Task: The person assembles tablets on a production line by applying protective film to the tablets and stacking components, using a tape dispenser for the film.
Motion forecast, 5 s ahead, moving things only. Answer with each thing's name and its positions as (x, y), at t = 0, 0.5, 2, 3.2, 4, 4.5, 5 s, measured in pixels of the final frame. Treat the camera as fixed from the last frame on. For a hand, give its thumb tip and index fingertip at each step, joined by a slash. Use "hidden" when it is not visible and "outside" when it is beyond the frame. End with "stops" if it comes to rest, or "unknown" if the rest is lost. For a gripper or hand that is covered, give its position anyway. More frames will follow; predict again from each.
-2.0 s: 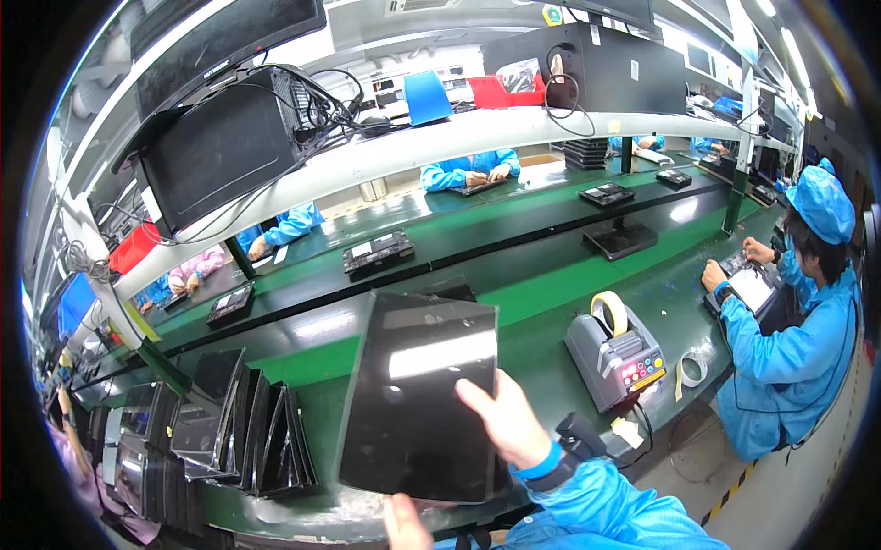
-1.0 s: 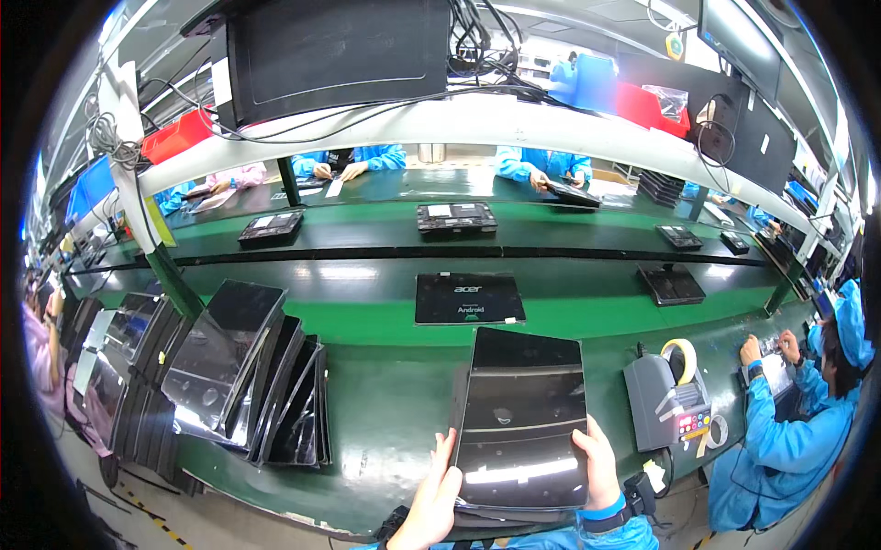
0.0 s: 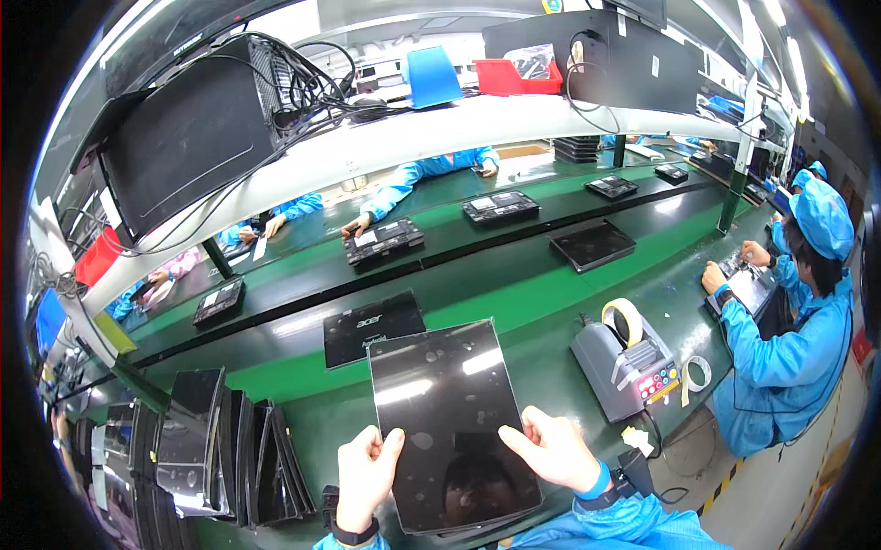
black tablet with protective film: (447, 426) (473, 438) (488, 435) (477, 436) stops
small piece of masking tape: hidden hidden (675, 401) (524, 359) (512, 367) (515, 368) (507, 369)
left hand: (401, 434)/(380, 459) (447, 354)/(442, 344) (435, 370)/(432, 367) (429, 377)/(426, 372) (431, 375)/(427, 371) (440, 351)/(435, 329) (493, 395)/(502, 368)
right hand: (504, 434)/(531, 438) (545, 439)/(549, 449) (673, 404)/(667, 407) (507, 375)/(521, 367) (507, 366)/(514, 376) (540, 344)/(542, 361) (516, 368)/(523, 374)

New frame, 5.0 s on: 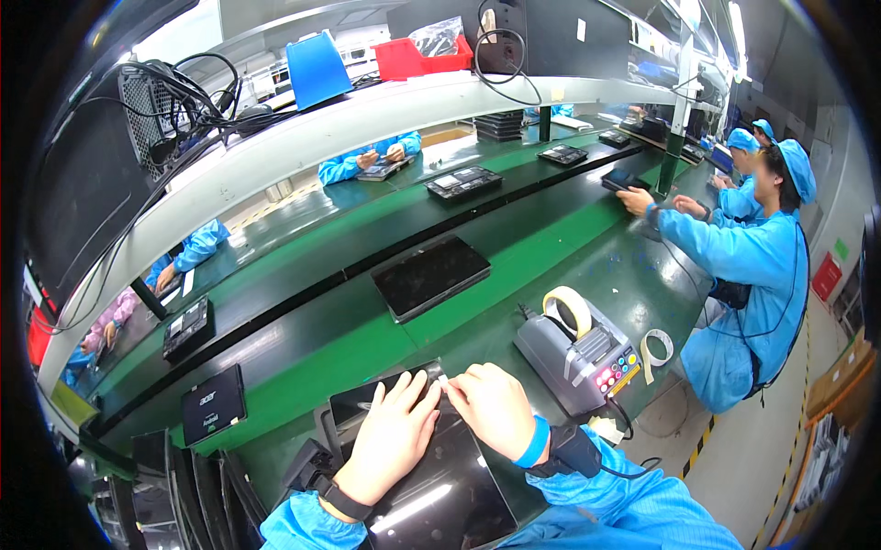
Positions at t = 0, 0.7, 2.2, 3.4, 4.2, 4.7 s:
black tablet with protective film: (427, 465) (424, 464) (390, 448) (434, 442) (440, 548) (425, 542)
small piece of masking tape: hidden hidden hidden (614, 387) (544, 440) (394, 512)
left hand: (435, 417)/(438, 386) (435, 418)/(423, 378) (324, 509)/(285, 486) (317, 520)/(292, 504) (392, 538)/(346, 523) (379, 531)/(335, 512)
right hand: (452, 385)/(461, 389) (447, 367)/(445, 390) (508, 375)/(472, 387) (642, 362)/(631, 363) (448, 542)/(446, 521) (422, 521)/(420, 506)

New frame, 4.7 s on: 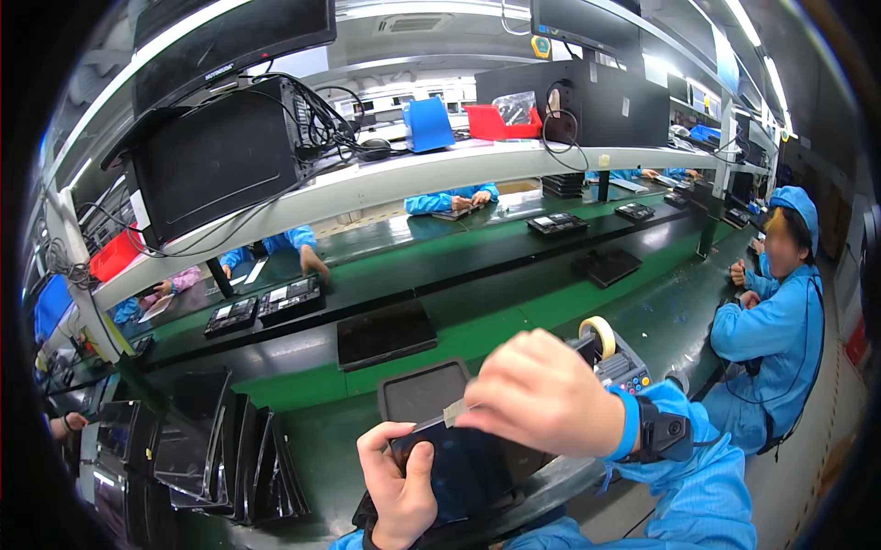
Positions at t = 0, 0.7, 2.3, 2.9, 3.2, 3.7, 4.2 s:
black tablet with protective film: (461, 465) (440, 340) (364, 321) stops
black tablet with protective film: (385, 334) hidden (343, 348) (294, 340) (309, 385) (517, 350) (446, 426)
small piece of masking tape: hidden (534, 363) (395, 326) stops
small piece of masking tape: (454, 411) (341, 306) hidden hidden hidden hidden hidden
left hand: (428, 448)/(398, 426) (317, 328)/(312, 313) (298, 351)/(295, 352) (234, 375)/(242, 375) (331, 457)/(306, 444) (351, 495)/(350, 484) (382, 454)/(375, 434)
right hand: (471, 427)/(476, 403) (616, 361)/(608, 355) (528, 486)/(532, 486) (540, 477)/(543, 472) (465, 508)/(467, 472) (562, 349)/(549, 364) (488, 413)/(481, 415)

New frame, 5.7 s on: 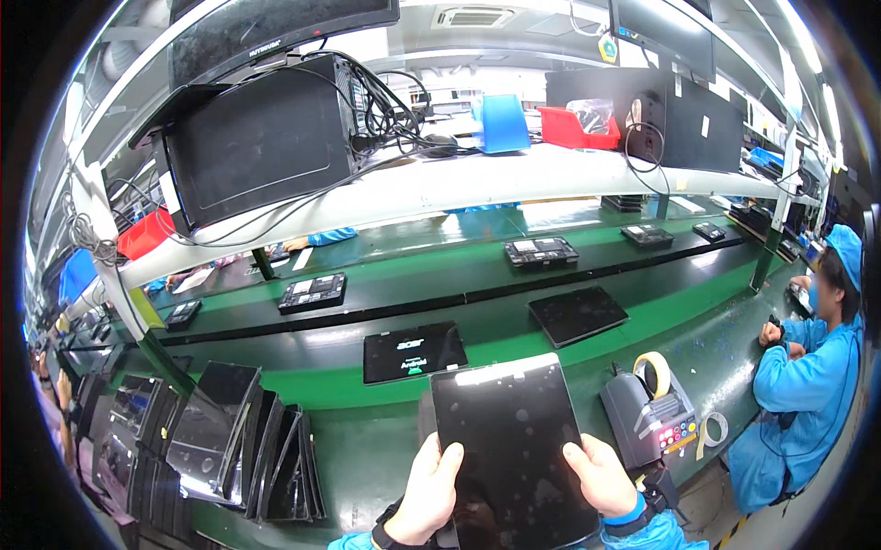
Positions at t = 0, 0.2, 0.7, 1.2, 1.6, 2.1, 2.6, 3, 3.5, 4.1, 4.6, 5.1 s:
black tablet with protective film: (512, 454) (517, 454) (514, 459) (514, 462) (505, 463) (507, 471) (511, 470) (501, 472) (508, 463) (517, 469) (510, 470) (510, 470)
small piece of masking tape: hidden hidden hidden hidden hidden hidden hidden hidden (685, 431) (688, 452) (555, 404) (549, 405)
left hand: (460, 446)/(469, 427) (460, 442)/(469, 427) (462, 435)/(469, 424) (449, 408)/(458, 393) (448, 396)/(457, 383) (487, 380)/(477, 366) (498, 390)/(491, 387) (490, 391)/(485, 385) stops
right hand: (565, 448)/(570, 463) (569, 451)/(576, 466) (561, 455)/(550, 452) (564, 455)/(552, 436) (562, 455)/(560, 446) (561, 431)/(558, 453) (560, 435)/(555, 455) (603, 450)/(590, 461) (690, 426)/(691, 423) (693, 454)/(685, 458) (557, 397)/(561, 408) (551, 398)/(556, 410)

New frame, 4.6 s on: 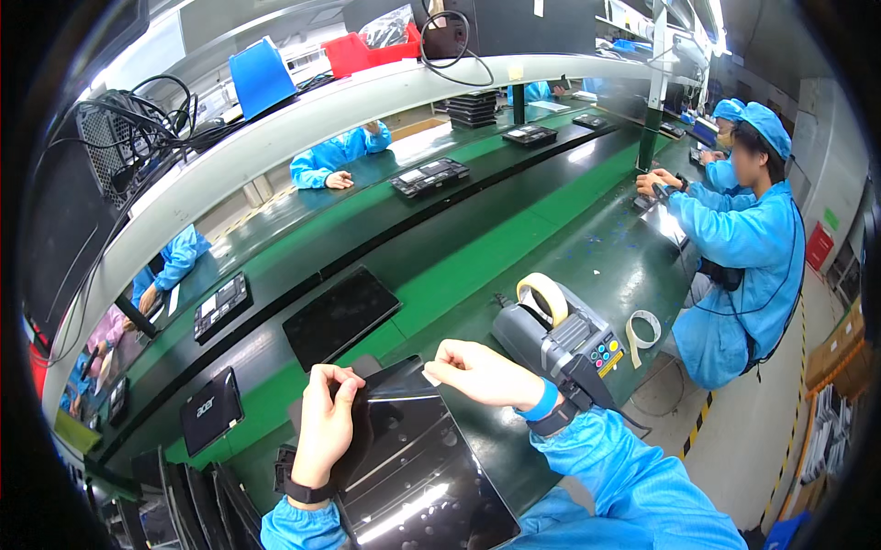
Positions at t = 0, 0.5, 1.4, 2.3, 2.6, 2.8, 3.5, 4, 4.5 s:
black tablet with protective film: (413, 465) (414, 463) (420, 464) (406, 433) (365, 457) (374, 460) (371, 463) (399, 454) (405, 467)
small piece of masking tape: (431, 375) (427, 377) (427, 375) hidden hidden hidden hidden (511, 438) hidden
small piece of masking tape: hidden hidden hidden hidden hidden hidden hidden (601, 372) (639, 362)
left hand: (354, 379)/(348, 382) (352, 381)/(346, 382) (399, 417)/(402, 391) (294, 485)/(278, 448) (304, 514)/(265, 489) (299, 508)/(253, 481) (280, 517)/(242, 496) (287, 518)/(257, 493) (324, 511)/(277, 487)
right hand: (429, 368)/(441, 376) (424, 370)/(439, 379) (430, 379)/(442, 378) (465, 345)/(449, 365) (486, 376)/(457, 389) (501, 401)/(486, 427) (638, 371)/(629, 372) (607, 336)/(607, 333) (640, 360)/(632, 369)

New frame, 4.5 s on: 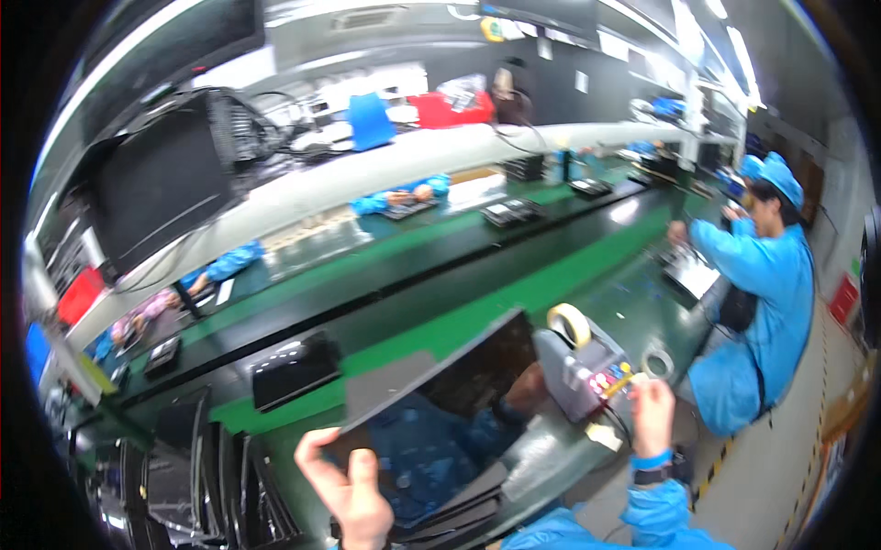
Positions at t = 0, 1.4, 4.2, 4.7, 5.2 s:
black tablet with protective film: (440, 423) (425, 490) (325, 367) stops
black tablet with protective film: (295, 371) (295, 371) (206, 409) (219, 362) (284, 342)
small piece of masking tape: (637, 379) (388, 430) hidden hidden hidden
left hand: (365, 457)/(327, 432) (382, 462)/(349, 434) (220, 412)/(218, 412) (206, 370)/(209, 367) (245, 375)/(247, 374)
right hand: (638, 378)/(631, 386) (404, 440)/(402, 419) (519, 430)/(512, 439) (528, 421)/(520, 432) (553, 429)/(544, 441)

